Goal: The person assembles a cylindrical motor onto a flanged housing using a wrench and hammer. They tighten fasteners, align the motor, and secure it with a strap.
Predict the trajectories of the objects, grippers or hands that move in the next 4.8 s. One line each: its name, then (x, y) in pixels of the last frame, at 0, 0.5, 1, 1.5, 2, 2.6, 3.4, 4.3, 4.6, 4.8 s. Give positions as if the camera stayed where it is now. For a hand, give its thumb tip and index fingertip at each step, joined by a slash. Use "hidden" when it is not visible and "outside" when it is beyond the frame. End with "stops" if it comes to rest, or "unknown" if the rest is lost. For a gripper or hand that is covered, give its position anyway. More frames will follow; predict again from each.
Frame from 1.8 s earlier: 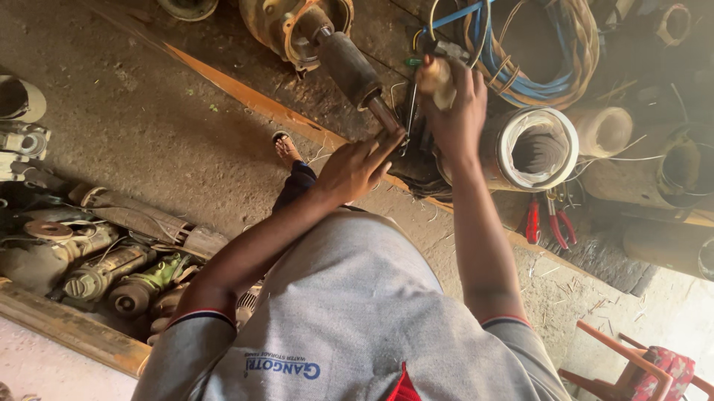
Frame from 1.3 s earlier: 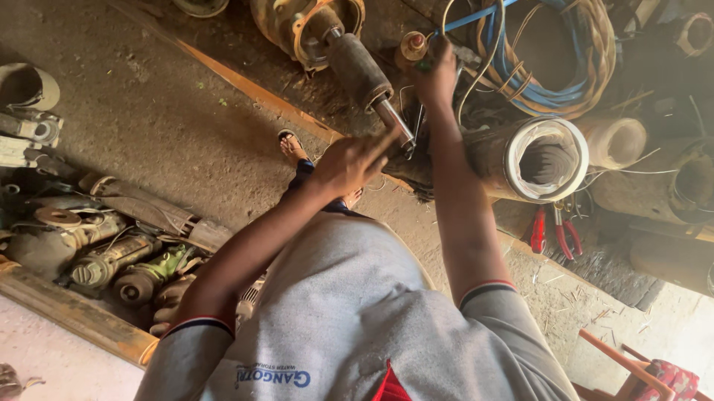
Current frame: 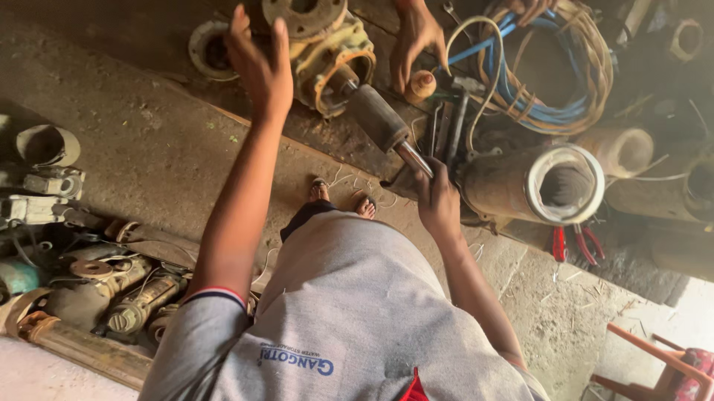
flanged pump housing with rotor shaft: (335, 74) (311, 39) (281, 18) (281, 18) (294, 9) (289, 13) stops
red-handled pliers: (587, 241) (587, 241) (587, 241) (587, 241) (587, 241) (587, 241) (587, 241) (587, 241) (587, 241) (648, 237)
left hand: (286, 30)/(254, 5) outside outside outside outside (276, 93)/(276, 89) (434, 168)/(442, 142) (474, 215)/(474, 209) (603, 247)/(615, 237) (633, 241)/(663, 235)
right hand: (422, 173)/(428, 157) (403, 167)/(415, 153) (376, 139)/(387, 124) (396, 104)/(392, 98) (375, 105)/(393, 83) (434, 194)/(435, 182) (515, 215)/(494, 213) (530, 295)/(529, 294) (496, 341)/(500, 340) (475, 363)/(473, 365)

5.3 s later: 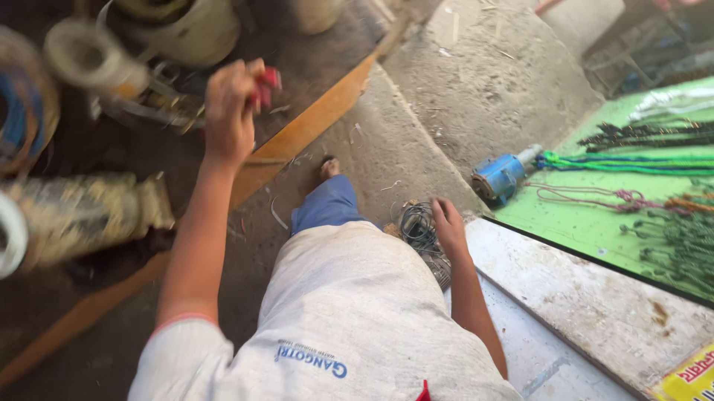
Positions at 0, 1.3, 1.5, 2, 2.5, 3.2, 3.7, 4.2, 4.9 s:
red-handled pliers: (263, 87) (420, 224) (436, 238) (388, 260) (285, 247) (116, 373) outside outside outside
left hand: (259, 100)/(259, 86) (311, 181)/(308, 167) (290, 213)/(285, 205) (240, 255)/(235, 254) (216, 384)/(216, 382) (184, 390)/(178, 385) outside outside (61, 396)/(62, 390)
right hand: (432, 201)/(429, 197) (420, 259)/(432, 265) (424, 229)/(436, 235) (373, 264)/(389, 256) (292, 251)/(305, 233) (189, 335)/(187, 324) outside/(75, 398) (42, 311)/(48, 307) (1, 257)/outside

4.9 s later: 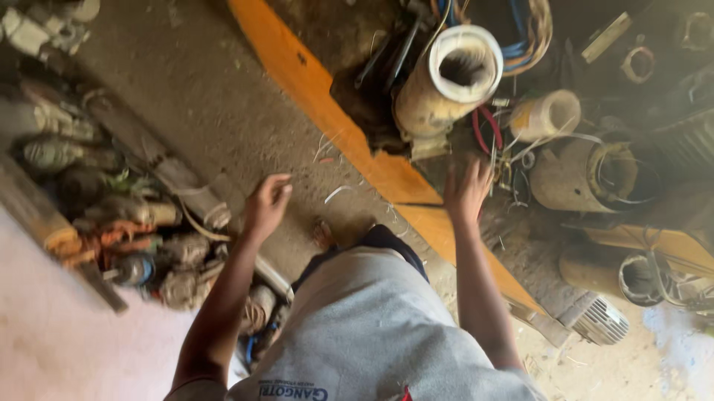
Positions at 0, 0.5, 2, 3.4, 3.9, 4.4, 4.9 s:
cylindrical motor casing with cable: (446, 85) (446, 85) (446, 85) (403, 166) (393, 170) (357, 177) (344, 166)
left hand: (287, 186)/(285, 176) (369, 132)/(369, 103) (402, 141)/(407, 134) (365, 148)/(373, 132) (368, 189)/(385, 140) (329, 190)/(338, 139) (329, 154)/(352, 129)
right hand: (451, 168)/(471, 152) (427, 195)/(437, 183) (385, 223)/(434, 220) (441, 159)/(428, 148) (421, 152)/(406, 144) (425, 139)/(408, 140) (419, 129)/(385, 126)

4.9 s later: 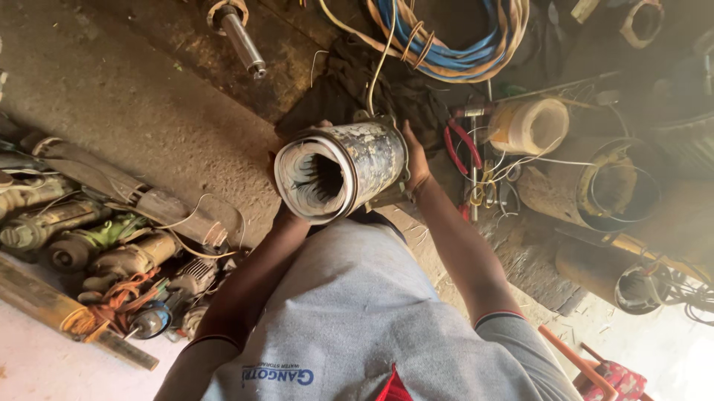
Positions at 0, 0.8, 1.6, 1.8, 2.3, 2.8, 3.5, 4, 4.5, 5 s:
cylindrical motor casing with cable: (341, 169) (385, 186) (392, 175) (392, 187) (386, 201) (364, 187) (335, 143) (314, 107) (297, 68) (281, 41)
left hand: (324, 156)/(342, 128) (331, 123)/(377, 131) (350, 143)/(384, 152) (354, 146)/(385, 156) (368, 154)/(394, 169) (366, 149)/(386, 170) (329, 95)/(356, 107) (327, 82)/(352, 98) (311, 43)/(338, 55) (302, 18)/(330, 24)
right hand: (408, 120)/(374, 124) (475, 182)/(437, 161) (460, 207)/(443, 175) (465, 223)/(440, 186) (473, 273)/(453, 225) (432, 276)/(431, 228) (408, 218)/(405, 181) (393, 170)/(392, 144) (380, 129)/(373, 107) (360, 94)/(368, 74)

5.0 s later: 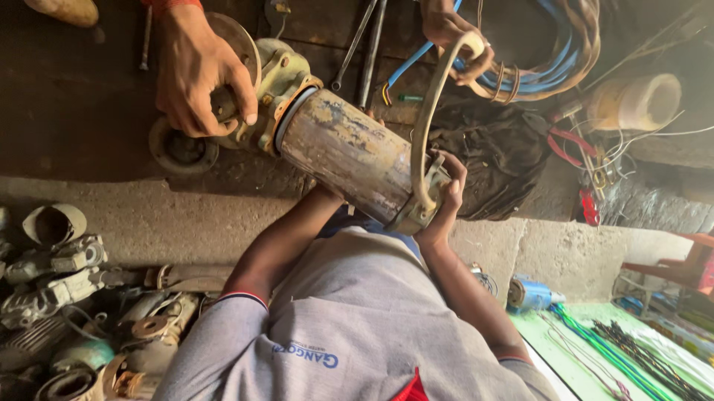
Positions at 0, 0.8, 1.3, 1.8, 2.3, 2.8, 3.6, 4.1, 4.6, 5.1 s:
flanged pump housing with rotor shaft: (266, 91) (266, 91) (266, 91) (234, 110) (259, 132) (273, 152) (276, 175) (286, 162) (285, 152) (267, 132)
cylindrical motor casing with cable: (353, 156) (381, 139) (367, 128) (344, 140) (375, 134) (381, 157) (361, 159) (369, 147) (374, 145) (376, 140)
left hand: (347, 120)/(373, 112) (344, 158)/(364, 163) (234, 155)/(257, 162) (180, 102)/(184, 91) (218, 146)/(222, 128) (227, 161)/(205, 149) (230, 175)/(194, 160) unknown
right hand: (456, 178)/(443, 149) (474, 152)/(455, 126) (460, 141)/(449, 119) (433, 167)/(436, 154) (463, 109)/(439, 93) (478, 135)/(448, 116) (467, 149)/(452, 129) (457, 147)/(441, 118) (471, 138)/(448, 109) (480, 141)/(455, 115)

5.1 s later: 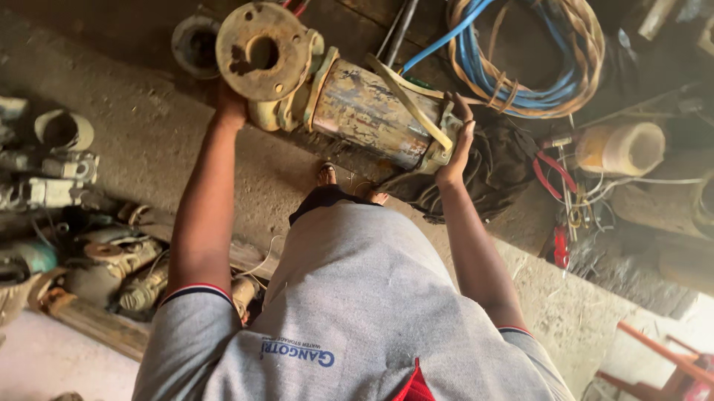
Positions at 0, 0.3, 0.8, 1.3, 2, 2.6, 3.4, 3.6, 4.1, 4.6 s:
long metal bolt: hidden hidden hidden hidden hidden hidden (457, 175) (453, 190) (431, 176) (437, 171)
left hand: (241, 63)/(241, 47) (241, 66)/(245, 53) (212, 48)/(224, 41) outside outside (186, 17)/(202, 30) (361, 187)/(362, 176) (348, 192)/(347, 185) (352, 193)/(351, 187) (361, 186)/(361, 180)
right hand: (473, 123)/(456, 95) (472, 119)/(454, 96) (454, 148)/(446, 134) (462, 167)/(453, 155) (462, 172)/(453, 159) (466, 165)/(465, 145) (463, 190)/(464, 181) (470, 206)/(471, 198) (444, 192)/(443, 186) (464, 186)/(460, 177)

